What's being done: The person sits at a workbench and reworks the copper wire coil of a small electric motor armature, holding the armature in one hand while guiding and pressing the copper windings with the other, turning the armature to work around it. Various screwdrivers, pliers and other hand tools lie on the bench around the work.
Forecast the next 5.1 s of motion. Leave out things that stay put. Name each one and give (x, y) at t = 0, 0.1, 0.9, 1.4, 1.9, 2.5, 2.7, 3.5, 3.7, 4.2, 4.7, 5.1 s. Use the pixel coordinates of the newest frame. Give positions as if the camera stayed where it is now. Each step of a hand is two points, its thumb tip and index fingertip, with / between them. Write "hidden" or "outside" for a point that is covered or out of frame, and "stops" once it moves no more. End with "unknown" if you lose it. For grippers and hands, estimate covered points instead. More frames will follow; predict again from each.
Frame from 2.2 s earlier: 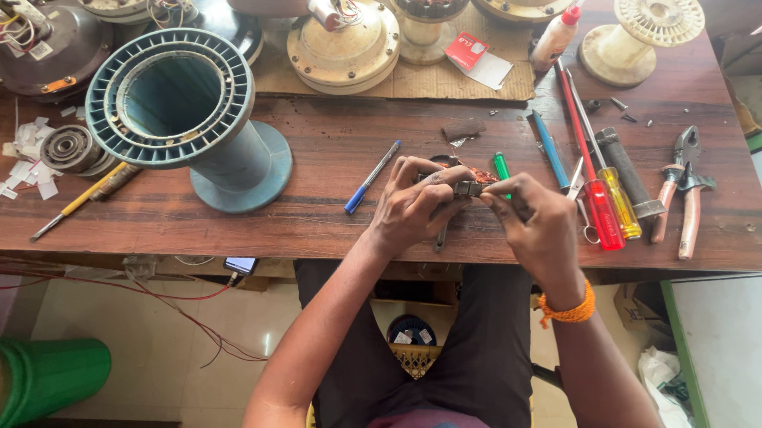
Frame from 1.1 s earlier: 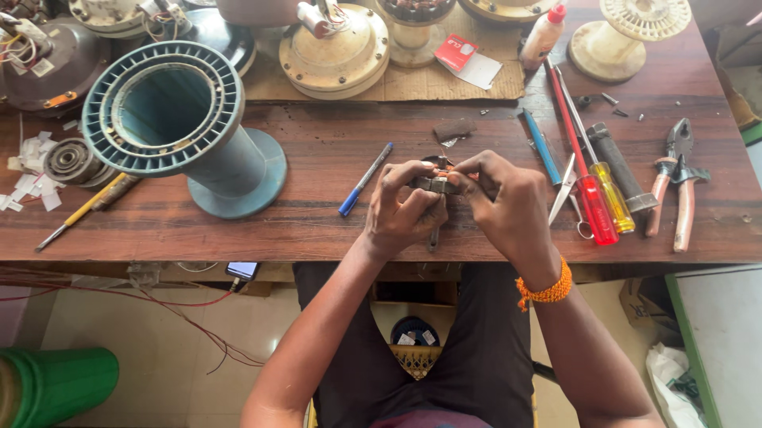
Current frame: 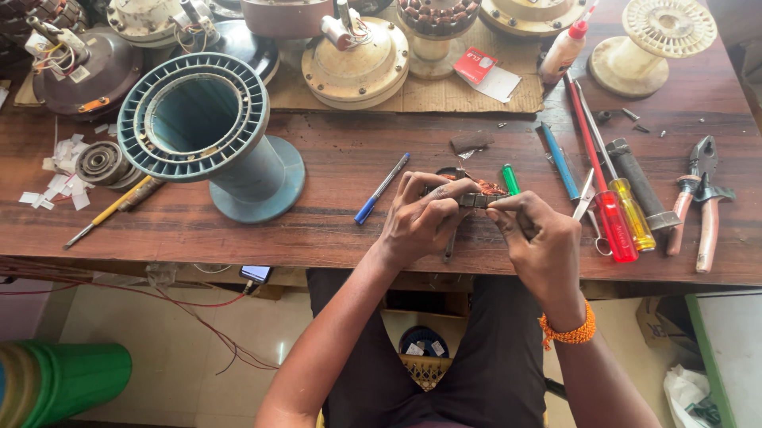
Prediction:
small motor armature with copper windings: (467, 195) (467, 196) (465, 198) (466, 196) (462, 196) (450, 196) (452, 198) (462, 200) (462, 199) (454, 200) (449, 200) (460, 199)
left hand: (465, 210)/(450, 209) (465, 211)/(450, 207) (456, 214)/(446, 206) (445, 223)/(446, 207) (464, 230)/(472, 222) (450, 212)/(438, 214) (453, 210)/(443, 215) (463, 215)/(448, 206) (463, 228)/(473, 225) (452, 214)/(438, 217) (449, 215)/(434, 216) (449, 218)/(435, 225)
right hand: (493, 209)/(496, 204) (493, 209)/(495, 205) (497, 211)/(500, 209) (491, 220)/(487, 212) (466, 238)/(470, 239) (467, 195)/(471, 184) (460, 179)/(462, 173) (473, 231)/(476, 219) (471, 235)/(473, 230) (483, 223)/(483, 214) (458, 177)/(460, 169) (487, 177)/(486, 171)

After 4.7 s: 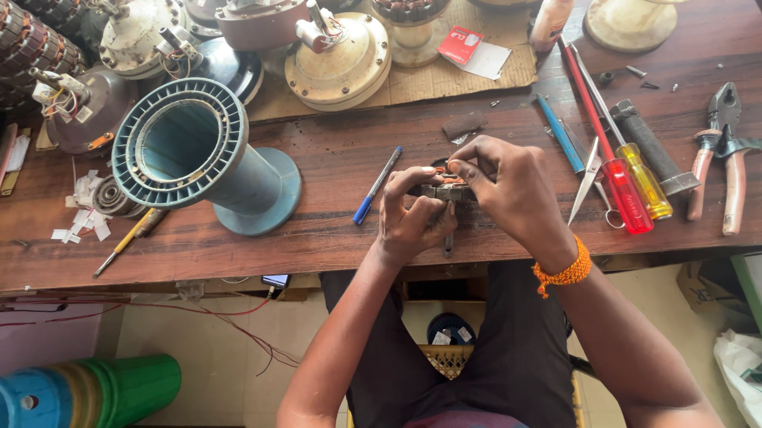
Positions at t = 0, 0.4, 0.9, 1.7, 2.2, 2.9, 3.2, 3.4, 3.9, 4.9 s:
left hand: (452, 202)/(437, 205) (452, 205)/(439, 214) (461, 203)/(435, 200) (456, 202)/(446, 208) (453, 201)/(443, 202) (465, 201)/(443, 205) (461, 203)/(437, 200) (462, 213)/(465, 213) (448, 203)/(435, 209) (470, 203)/(445, 197)
right hand: (454, 164)/(456, 155) (486, 159)/(485, 153) (484, 221)/(482, 209) (466, 225)/(467, 220) (460, 183)/(458, 173) (497, 197)/(496, 189) (480, 218)/(481, 207) (473, 227)/(472, 216) (468, 210)/(472, 202) (492, 214)/(491, 202)

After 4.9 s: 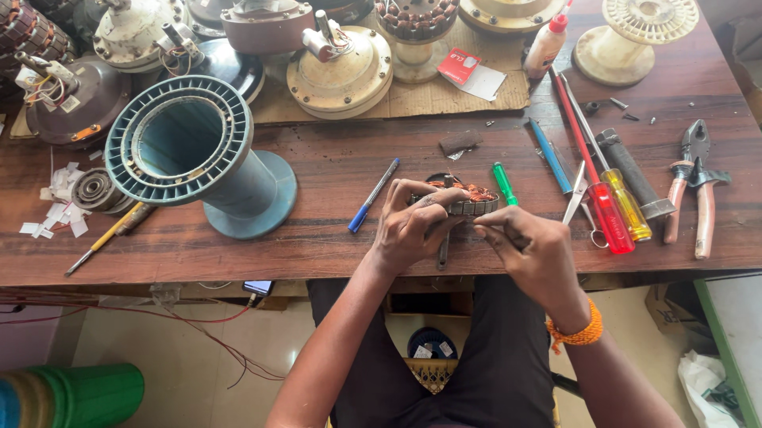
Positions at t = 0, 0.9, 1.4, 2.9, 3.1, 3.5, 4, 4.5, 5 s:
left hand: (462, 218)/(439, 211) (458, 228)/(467, 226) (445, 214)/(433, 217) (456, 216)/(443, 218) (449, 213)/(438, 217) (455, 215)/(441, 220) (457, 217)/(446, 213) (459, 218)/(452, 219) (454, 212)/(439, 213)
right hand: (482, 229)/(482, 218) (474, 242)/(472, 233) (467, 214)/(470, 204) (481, 238)/(485, 228) (477, 206)/(484, 197) (474, 176)/(473, 167) (492, 220)/(497, 217) (481, 238)/(485, 229) (460, 181)/(457, 171)

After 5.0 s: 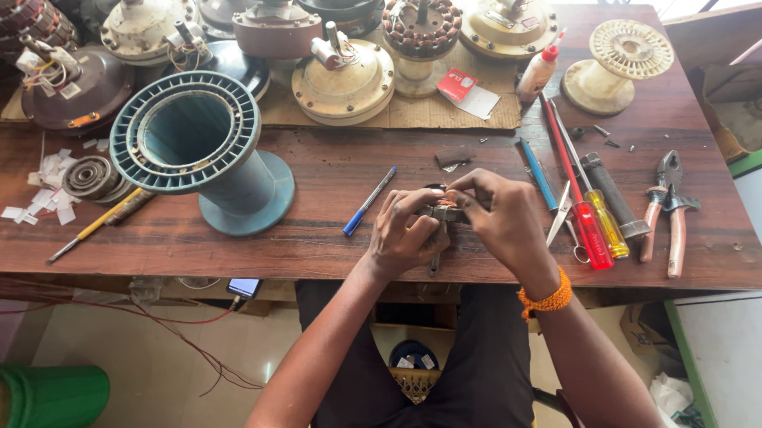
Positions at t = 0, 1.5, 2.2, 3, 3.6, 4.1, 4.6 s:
left hand: (445, 223)/(431, 223) (448, 223)/(435, 223) (458, 226)/(443, 220) (444, 224)/(432, 227) (447, 229)/(435, 230) (455, 229)/(447, 218) (444, 223)/(434, 224)
right hand: (453, 193)/(450, 183) (460, 203)/(460, 194) (487, 219)/(488, 213) (476, 234)/(479, 225) (474, 191)/(473, 187) (475, 237)/(477, 229) (470, 228)/(474, 220)

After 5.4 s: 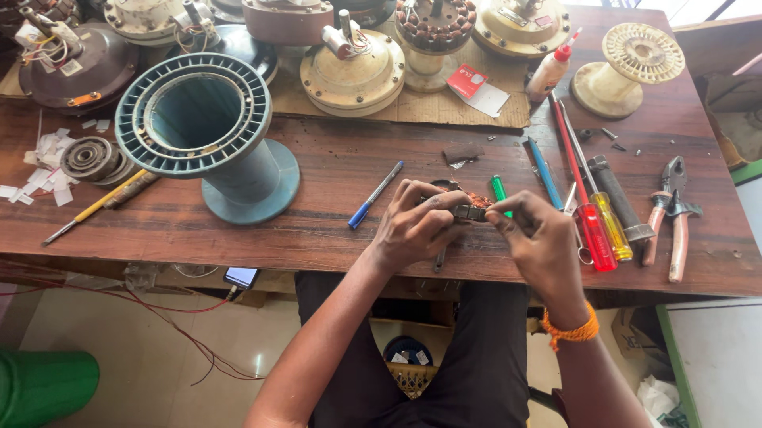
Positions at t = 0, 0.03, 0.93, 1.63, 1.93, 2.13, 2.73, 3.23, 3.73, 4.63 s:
left hand: (467, 230)/(445, 221) (466, 229)/(445, 220) (452, 220)/(440, 225) (461, 231)/(447, 229) (462, 226)/(448, 221) (459, 234)/(468, 225) (454, 220)/(441, 220) (455, 227)/(439, 227) (459, 227)/(452, 223) (457, 221)/(443, 216)
right hand: (490, 215)/(494, 214) (490, 220)/(495, 218) (482, 245)/(485, 238) (486, 188)/(487, 184) (491, 224)/(493, 223) (477, 231)/(482, 230) (474, 224)/(479, 218) (474, 186)/(477, 180) (480, 230)/(484, 227) (464, 186)/(467, 182)

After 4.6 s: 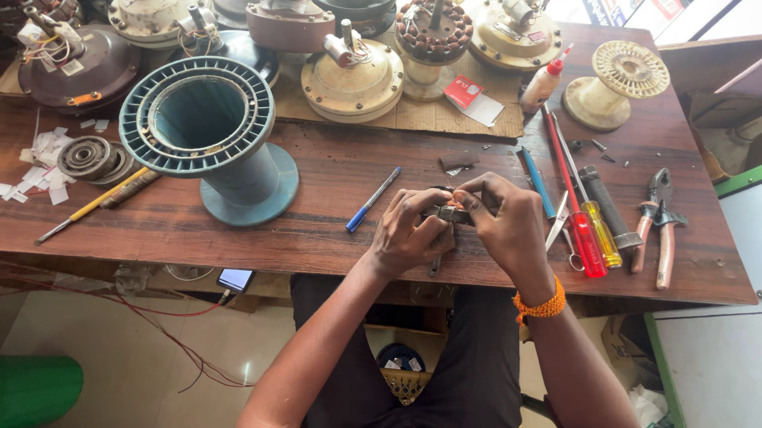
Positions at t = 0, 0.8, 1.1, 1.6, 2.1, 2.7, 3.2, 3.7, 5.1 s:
left hand: (452, 227)/(439, 222) (457, 234)/(456, 227) (455, 238)/(457, 235) (448, 229)/(436, 227) (459, 231)/(448, 230) (456, 233)/(456, 231) (451, 226)/(439, 222) (459, 230)/(446, 227) (459, 236)/(446, 232)
right hand: (460, 193)/(462, 189) (471, 240)/(475, 237) (466, 257)/(469, 255) (455, 205)/(462, 199) (492, 207)/(498, 206) (471, 246)/(474, 244) (456, 195)/(465, 194) (488, 230)/(492, 228) (491, 210)/(494, 207)

